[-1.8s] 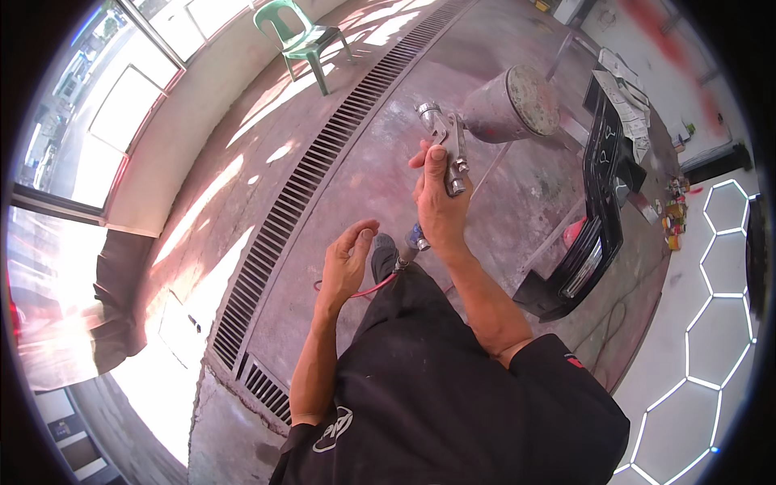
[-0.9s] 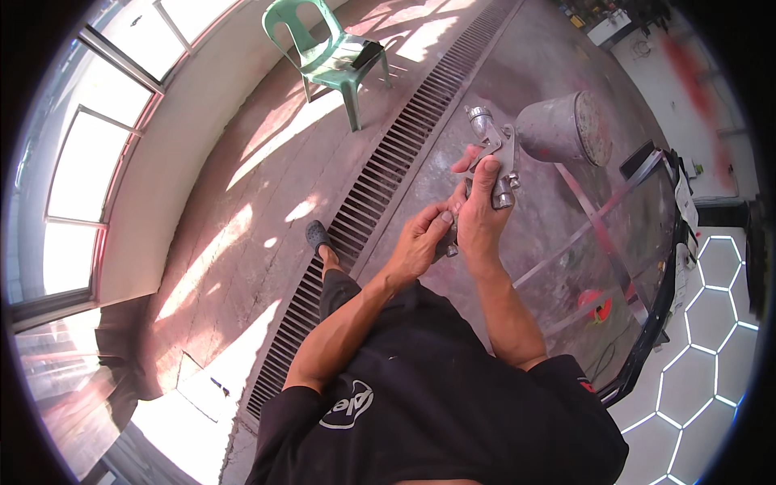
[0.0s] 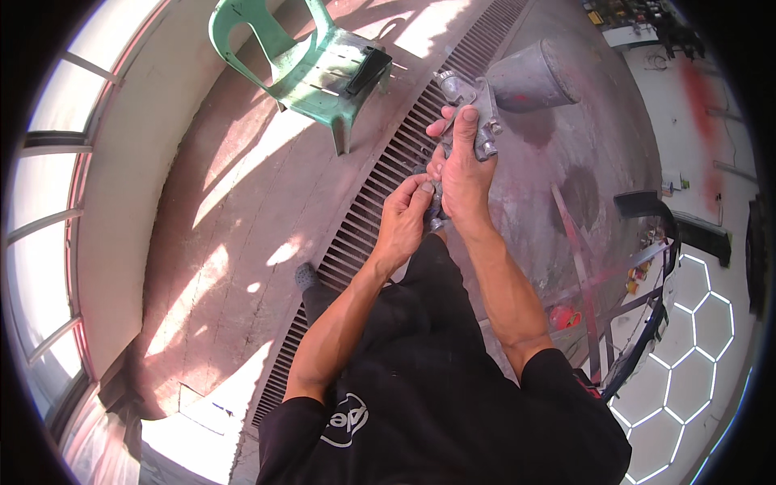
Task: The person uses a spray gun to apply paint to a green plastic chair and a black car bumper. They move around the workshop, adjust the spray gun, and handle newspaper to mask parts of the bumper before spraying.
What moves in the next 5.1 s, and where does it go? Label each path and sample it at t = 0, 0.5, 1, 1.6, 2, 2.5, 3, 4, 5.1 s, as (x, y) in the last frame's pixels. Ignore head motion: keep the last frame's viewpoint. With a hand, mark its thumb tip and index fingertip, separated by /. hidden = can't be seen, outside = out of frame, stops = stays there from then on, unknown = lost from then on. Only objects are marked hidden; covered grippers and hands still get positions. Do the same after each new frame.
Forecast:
metal spray gun with paint cup: (480, 112) (446, 52) (416, 42) (410, 50) (408, 49) (384, 82) (424, 47) (433, 62) (426, 76)
round paint-speckled cup lid: (560, 70) (465, 8) hidden hidden hidden hidden hidden (447, 29) (442, 44)
red air hose: hidden (457, 146) (457, 136) (449, 130) (428, 148) (414, 148) (426, 153) (427, 151) (435, 149)
left hand: (429, 183)/(441, 180) (447, 104)/(452, 102) (431, 85)/(436, 84) (446, 170)/(445, 171) (429, 288)/(402, 288) (425, 287)/(398, 291) stops
right hand: (472, 107)/(442, 114) (439, 48)/(434, 73) (407, 44)/(408, 59) (403, 52)/(406, 69) (399, 54)/(407, 69) (380, 88)/(386, 103) (414, 51)/(417, 63) (422, 64)/(422, 75) (420, 78)/(417, 89)

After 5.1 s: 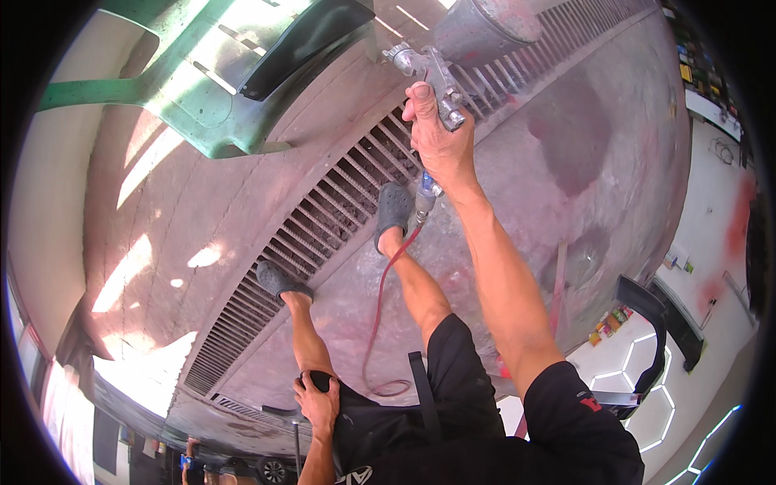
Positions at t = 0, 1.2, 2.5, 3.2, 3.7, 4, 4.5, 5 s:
metal spray gun with paint cup: (436, 79) hidden outside outside outside hidden hidden (77, 110)
round paint-speckled cup lid: (508, 17) hidden outside hidden outside hidden hidden hidden
red air hose: (383, 279) (547, 214) (576, 161) (557, 146) (556, 151) (538, 162) outside (177, 181)
left hand: (333, 382)/(305, 372) (545, 228)/(523, 234) (612, 103)/(603, 117) (603, 93)/(591, 98) (606, 94)/(594, 97) (588, 121)/(566, 115) (645, 41)/outside (85, 86)/(114, 106)

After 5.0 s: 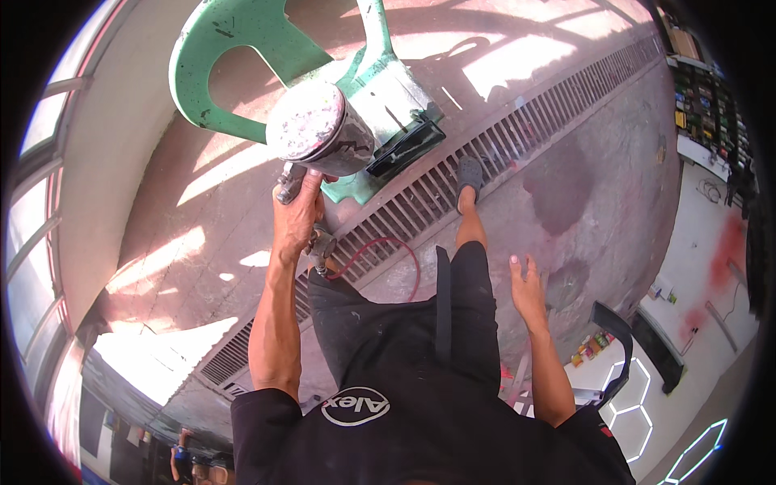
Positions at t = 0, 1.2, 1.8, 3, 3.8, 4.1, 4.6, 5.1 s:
metal spray gun with paint cup: (297, 170) (349, 118) (367, 173) (317, 109) (276, 144) (299, 135) (322, 109) (332, 106)
round paint-speckled cup lid: (306, 119) hidden (424, 202) (360, 85) (314, 130) (343, 124) (371, 86) (385, 88)
red air hose: (403, 245) (355, 253) (337, 255) (356, 263) (354, 262) (357, 264) stops
left hand: (316, 164)/(330, 181) (370, 102)/(368, 114) (348, 183)/(358, 159) (326, 117)/(324, 124) (292, 152)/(281, 168) (310, 148)/(298, 160) (336, 121)/(326, 134) (343, 117)/(331, 130)
right hand: (514, 257)/(530, 255) (326, 329)/(349, 334) (298, 329)/(322, 341) (287, 325)/(308, 339) unknown

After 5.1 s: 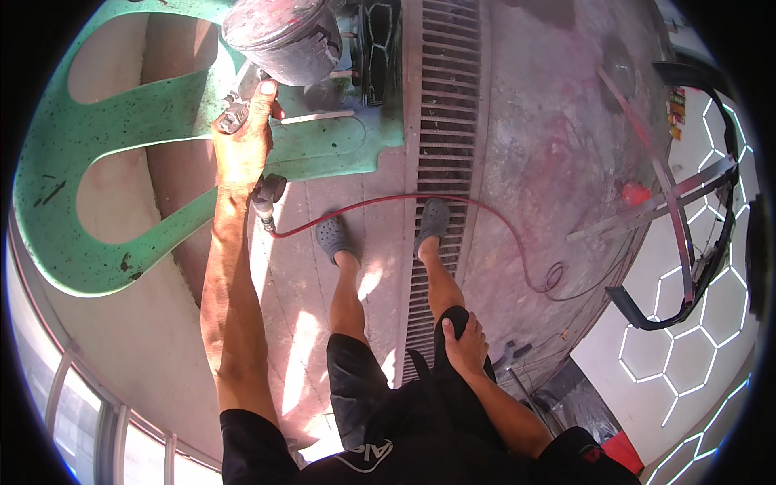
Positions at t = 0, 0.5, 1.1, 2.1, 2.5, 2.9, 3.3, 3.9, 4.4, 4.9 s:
metal spray gun with paint cup: (246, 90) (245, 101) (310, 208) (229, 35) (298, 93) (341, 160) (495, 248) (738, 199) (553, 54) outside
round paint-speckled cup lid: (272, 15) (274, 30) (384, 215) (374, 73) (370, 15) (411, 119) (577, 253) hidden outside outside
red air hose: (473, 202) (468, 205) (460, 243) (455, 220) (492, 227) (493, 231) (420, 252) (666, 318) (625, 164) (587, 60)
left hand: (269, 82)/(278, 110) (270, 97)/(278, 118) (313, 223)/(307, 206) (249, 30)/(267, 55) (315, 99)/(305, 102) (355, 177)/(338, 167) (501, 268)/(483, 235) (655, 287)/(646, 232) (550, 233)/(516, 220) (559, 190)/(527, 189)
right hand: (446, 322)/(474, 314) (444, 323)/(473, 315) (445, 323)/(475, 313) (442, 329)/(469, 322) (443, 328)/(468, 322) (450, 327)/(473, 321) (462, 319)/(490, 273) (726, 204)/(713, 159) (575, 73)/(546, 76) outside

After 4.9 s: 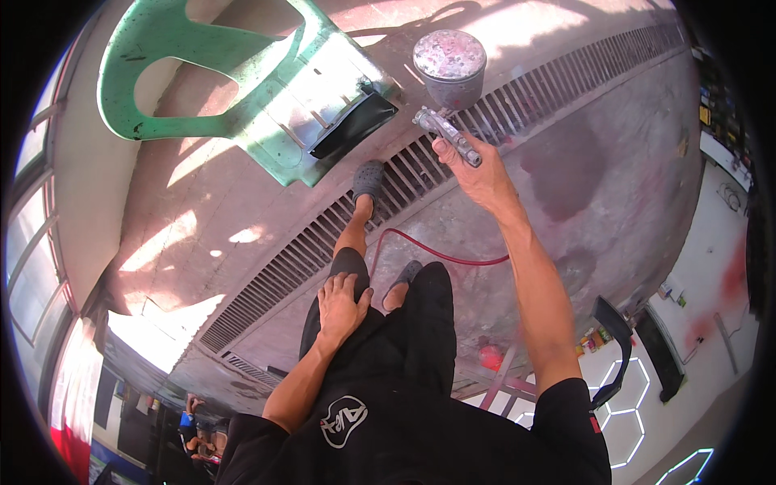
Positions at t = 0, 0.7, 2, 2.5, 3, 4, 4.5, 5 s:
metal spray gun with paint cup: (446, 129) (420, 60) (434, 62) (413, 80) (476, 205) (411, 435) (334, 449) (327, 453)
round paint-speckled cup lid: (449, 56) (363, 20) (377, 12) (346, 42) (453, 162) (392, 439) (307, 454) (320, 479)
red air hose: (418, 245) (481, 168) (477, 191) (451, 221) (437, 256) (378, 447) (360, 449) (358, 451)
left hand: (368, 292)/(353, 274) (445, 294)/(408, 285) (477, 285)/(444, 285) (482, 283)/(453, 284) (418, 291)/(391, 275) (403, 432)/(418, 435) (332, 445)/(339, 451) (327, 451)/(331, 454)
right hand: (435, 144)/(440, 142) (429, 76)/(444, 85) (446, 77)/(454, 87) (417, 97)/(434, 94) (462, 220)/(465, 190) (371, 445)/(387, 440) (315, 480)/(310, 482) (325, 476)/(323, 480)

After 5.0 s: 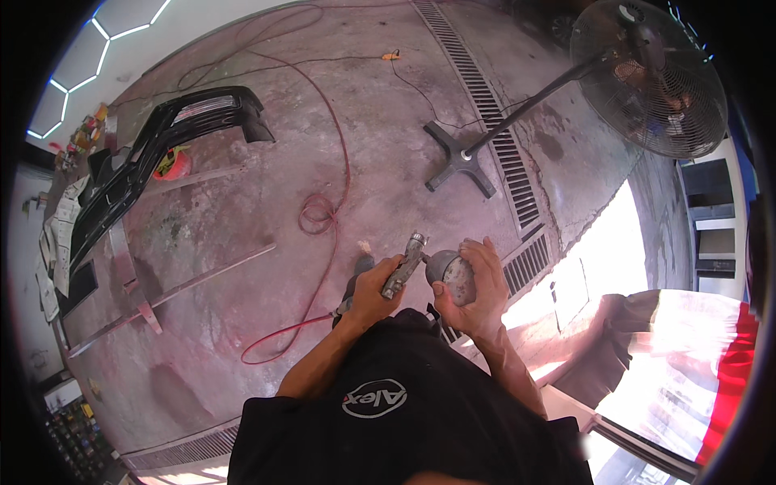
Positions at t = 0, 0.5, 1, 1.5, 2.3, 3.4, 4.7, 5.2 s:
metal spray gun with paint cup: (407, 266) (412, 123) (416, 30) outside outside (137, 1) (42, 160) hidden
round paint-speckled cup lid: (460, 280) (501, 77) outside outside outside hidden (71, 93) (60, 119)
red air hose: (319, 289) (307, 156) (291, 86) (301, 48) outside (142, 23) (53, 137) (39, 163)
left hand: (399, 281)/(400, 255) (410, 134)/(411, 122) (416, 40)/(408, 27) outside outside (141, 3)/(133, 6) (43, 157)/(44, 159) unknown
right hand: (435, 282)/(460, 248) (493, 77)/(500, 60) (435, 3)/outside outside outside unknown

